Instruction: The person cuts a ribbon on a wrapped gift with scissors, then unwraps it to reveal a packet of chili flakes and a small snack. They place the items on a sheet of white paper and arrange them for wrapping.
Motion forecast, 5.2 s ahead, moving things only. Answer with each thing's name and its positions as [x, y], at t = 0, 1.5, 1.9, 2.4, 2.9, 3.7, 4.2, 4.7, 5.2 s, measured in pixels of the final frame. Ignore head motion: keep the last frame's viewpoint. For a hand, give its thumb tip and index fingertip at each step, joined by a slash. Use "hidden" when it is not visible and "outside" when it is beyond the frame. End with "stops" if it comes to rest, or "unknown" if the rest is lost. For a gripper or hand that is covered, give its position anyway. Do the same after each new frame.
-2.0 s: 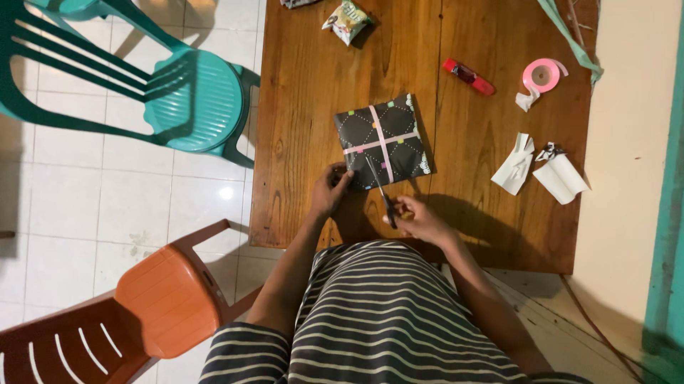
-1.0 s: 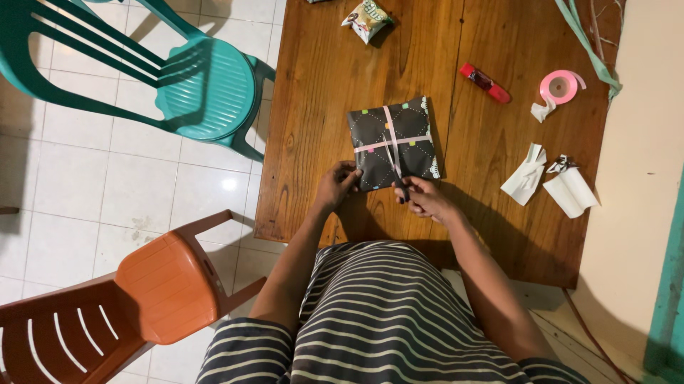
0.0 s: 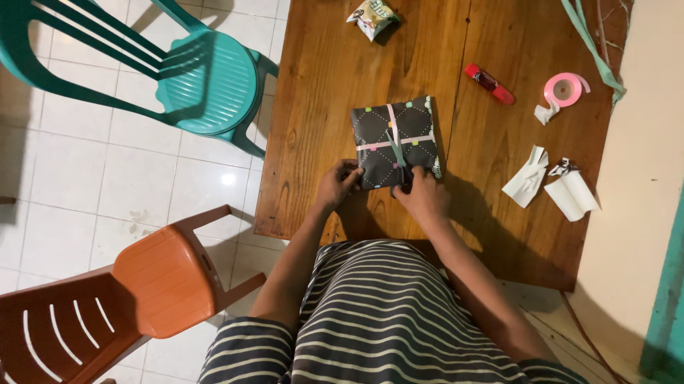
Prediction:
black-handled scissors: [401, 160] [387, 163] [383, 167] [382, 169] [414, 156] [410, 153] [404, 158] [398, 161] [393, 166]
left hand: [361, 171]/[358, 165] [364, 173]/[360, 167] [364, 172]/[360, 167] [362, 170]/[360, 165] [349, 168]/[334, 156] [349, 163]/[348, 143] stops
right hand: [395, 189]/[418, 170] [386, 192]/[405, 170] [381, 194]/[404, 157] [389, 194]/[405, 160] [421, 179]/[428, 152] [415, 175]/[425, 154] [413, 179]/[421, 158] [410, 183]/[417, 161] [405, 187]/[412, 167]

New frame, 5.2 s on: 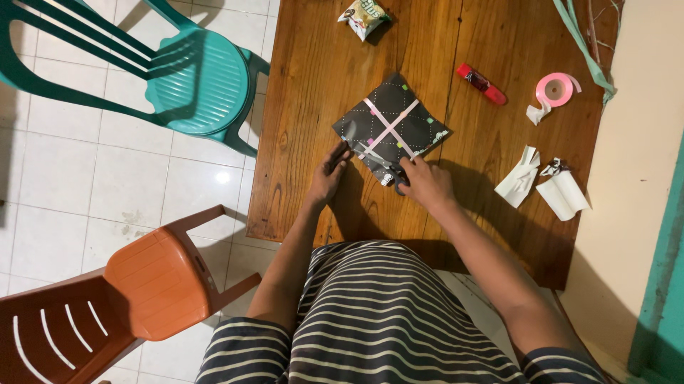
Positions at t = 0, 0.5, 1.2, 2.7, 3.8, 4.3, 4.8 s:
black wrapped gift with pink ribbon: [391, 128] [392, 127] [392, 127] [392, 131] [433, 181] [429, 153] [425, 75]
black-handled scissors: [387, 165] [406, 150] [414, 138] [474, 161] [482, 191] stops
left hand: [343, 163]/[342, 142] [344, 163]/[342, 143] [343, 162]/[342, 141] [352, 138]/[349, 139] [386, 220]/[400, 217] [367, 132]/[391, 133] [375, 84]/[381, 70]
right hand: [400, 187]/[406, 166] [412, 177]/[421, 155] [422, 165]/[431, 146] [466, 174]/[478, 165] [441, 187]/[448, 179] [450, 158]/[448, 137] [469, 89]/[488, 52]

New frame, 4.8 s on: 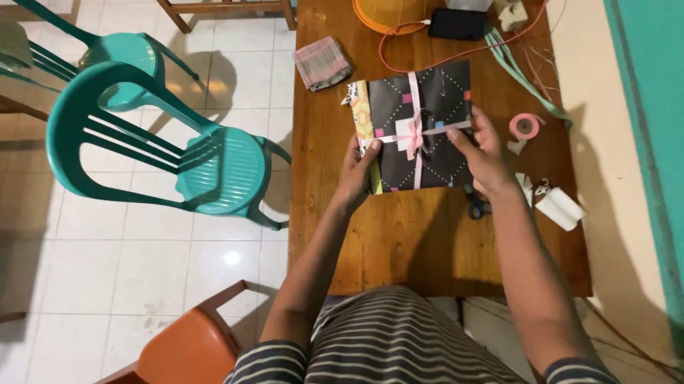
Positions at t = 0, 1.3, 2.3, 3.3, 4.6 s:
black wrapped gift with pink ribbon: [414, 128] [404, 128] [421, 108] [437, 96] [424, 124]
left hand: [376, 141]/[378, 131] [349, 115]/[352, 96] [377, 117]/[374, 100] [382, 106]/[375, 80] [384, 132]/[382, 117]
right hand: [450, 132]/[457, 105] [488, 109]/[428, 118] [456, 117]/[458, 99] [483, 101]/[478, 100] [469, 114]/[461, 105]

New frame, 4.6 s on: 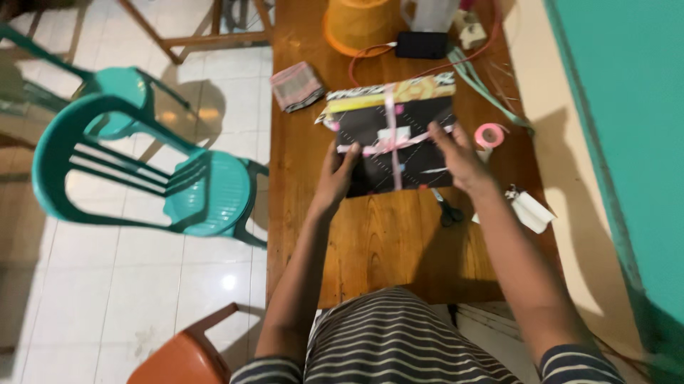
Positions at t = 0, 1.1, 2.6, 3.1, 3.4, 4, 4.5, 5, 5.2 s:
black wrapped gift with pink ribbon: [393, 137] [381, 206] [380, 193] [377, 203] [374, 208] [378, 194] [374, 192] [378, 189] [384, 186]
left hand: [355, 144]/[355, 131] [320, 200]/[344, 203] [349, 184]/[352, 179] [346, 201]/[345, 194] [342, 204]/[343, 196] [313, 186]/[334, 173] [309, 172]/[339, 164] [351, 189]/[350, 184] [371, 198]/[360, 175]
right hand: [435, 126]/[428, 118] [414, 194]/[407, 191] [413, 171]/[410, 175] [408, 179]/[403, 178] [402, 184]/[398, 180] [408, 197]/[413, 181] [402, 213]/[407, 197] [410, 197]/[404, 191] [413, 187]/[397, 185]

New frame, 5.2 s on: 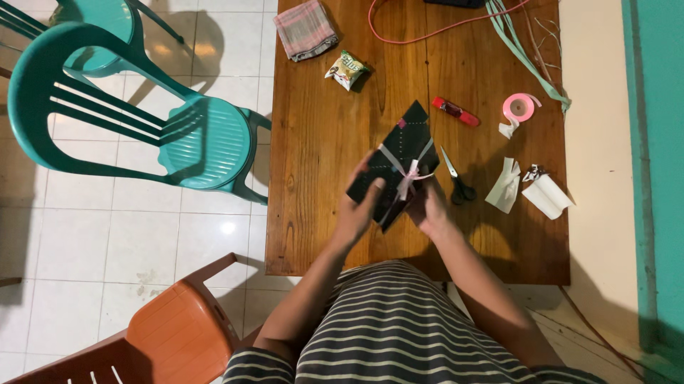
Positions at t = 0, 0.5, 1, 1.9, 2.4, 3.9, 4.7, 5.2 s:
black wrapped gift with pink ribbon: [395, 166] [415, 179] [407, 192] [415, 195] [421, 174] [446, 166] [393, 144] [401, 147]
left hand: [381, 183]/[371, 154] [396, 212]/[393, 165] [398, 128]/[413, 109] [409, 120]/[426, 103] [431, 199]/[447, 164] [382, 180]/[364, 130] [356, 157]/[358, 148] [364, 171]/[366, 160]
right hand: [427, 168]/[409, 164] [420, 174]/[396, 162] [420, 194]/[376, 175] [422, 180]/[387, 174] [415, 162]/[402, 135] [448, 149]/[393, 145] [468, 151]/[412, 157] [446, 157]/[432, 154]

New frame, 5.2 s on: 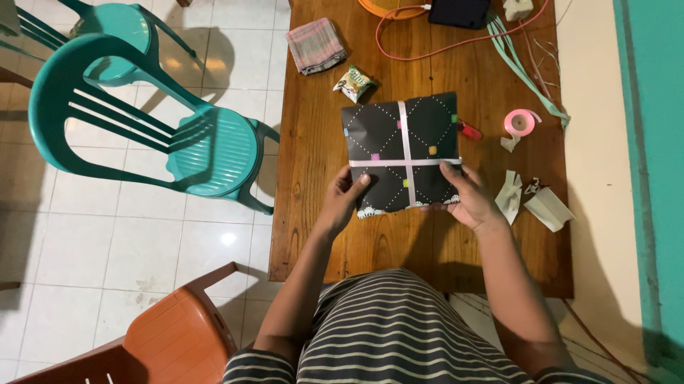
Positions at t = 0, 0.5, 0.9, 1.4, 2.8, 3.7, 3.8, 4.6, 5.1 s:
black wrapped gift with pink ribbon: [403, 155] [397, 157] [392, 161] [398, 159] [382, 180] [382, 196] stops
left hand: [367, 178]/[369, 167] [361, 181]/[364, 171] [363, 185]/[364, 175] [363, 185]/[348, 167] [351, 185]/[347, 181] [350, 203]/[344, 188] [349, 203]/[344, 190] [347, 196]/[346, 194] [346, 201]/[342, 195]
right hand: [447, 165]/[433, 162] [439, 168]/[427, 165] [428, 176]/[419, 173] [434, 172]/[421, 171] [420, 190]/[417, 181] [405, 201]/[405, 201] [407, 202]/[410, 201] [410, 196]/[410, 192] [410, 194]/[411, 188]

